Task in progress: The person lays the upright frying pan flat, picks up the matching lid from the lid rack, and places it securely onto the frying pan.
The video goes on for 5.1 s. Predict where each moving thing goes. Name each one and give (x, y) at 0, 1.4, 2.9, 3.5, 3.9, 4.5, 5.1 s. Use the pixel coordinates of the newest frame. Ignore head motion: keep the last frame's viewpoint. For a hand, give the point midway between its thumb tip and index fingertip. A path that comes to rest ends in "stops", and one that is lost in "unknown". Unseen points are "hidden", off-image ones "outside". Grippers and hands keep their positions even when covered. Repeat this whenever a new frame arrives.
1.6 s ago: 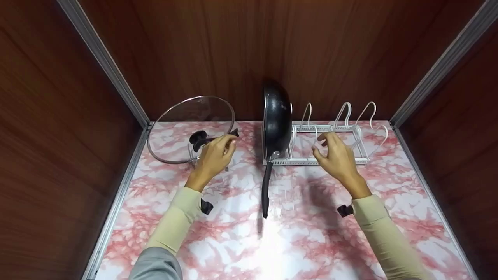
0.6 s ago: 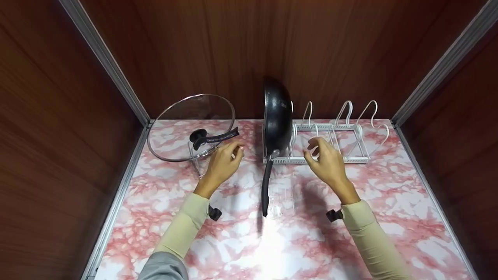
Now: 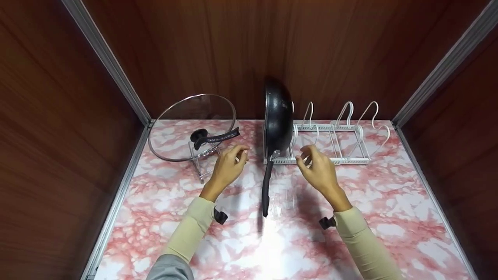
left hand: (252, 148) (264, 156) (276, 165) (279, 168) stops
right hand: (303, 151) (285, 165) (270, 183) (268, 184) (266, 187) (263, 189) (261, 192)

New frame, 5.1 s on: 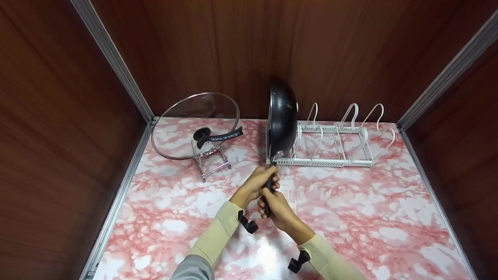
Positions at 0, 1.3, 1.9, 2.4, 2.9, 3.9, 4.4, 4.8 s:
black frying pan: (282, 120) (281, 120) (281, 119) (282, 118) (282, 116) (282, 112) (283, 108) (284, 107)

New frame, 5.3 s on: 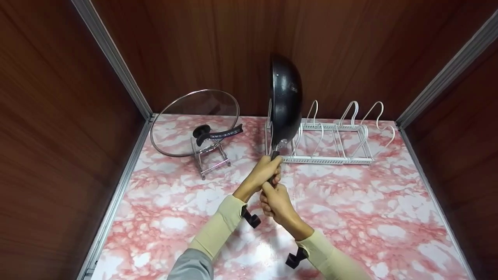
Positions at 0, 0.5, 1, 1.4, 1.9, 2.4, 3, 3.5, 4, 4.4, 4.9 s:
black frying pan: (286, 102) (287, 99) (288, 97) (290, 94) (291, 92) (292, 88) (293, 84) (295, 80) (295, 79) (294, 81) (293, 84)
left hand: (284, 163) (285, 161) (287, 161) (287, 160) (288, 160) (290, 159) stops

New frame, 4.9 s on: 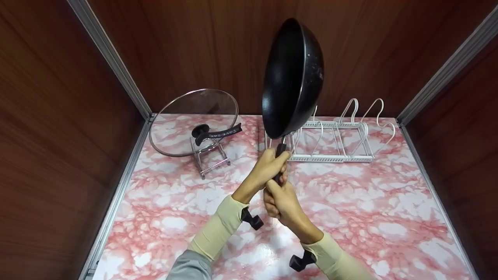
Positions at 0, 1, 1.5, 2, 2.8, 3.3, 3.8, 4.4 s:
black frying pan: (292, 82) (290, 83) (287, 87) (286, 85) (285, 90) (286, 94) (285, 95) (286, 99)
right hand: (273, 187) (276, 187) (277, 187) (277, 189) (271, 189) (270, 190) (268, 190) (263, 189)

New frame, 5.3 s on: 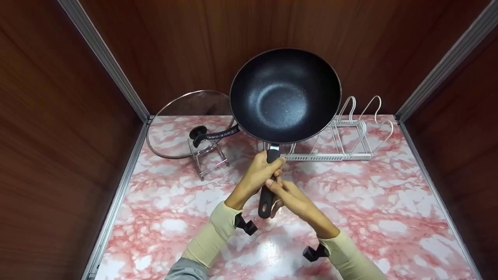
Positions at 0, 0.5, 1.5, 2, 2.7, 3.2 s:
black frying pan: (285, 100) (284, 100) (282, 105) (283, 108) (285, 113) (287, 116)
left hand: (287, 159) (284, 160) (280, 164) (278, 166) (275, 171) (274, 173)
right hand: (269, 186) (283, 167) (334, 122) (342, 103) (335, 91) (329, 102)

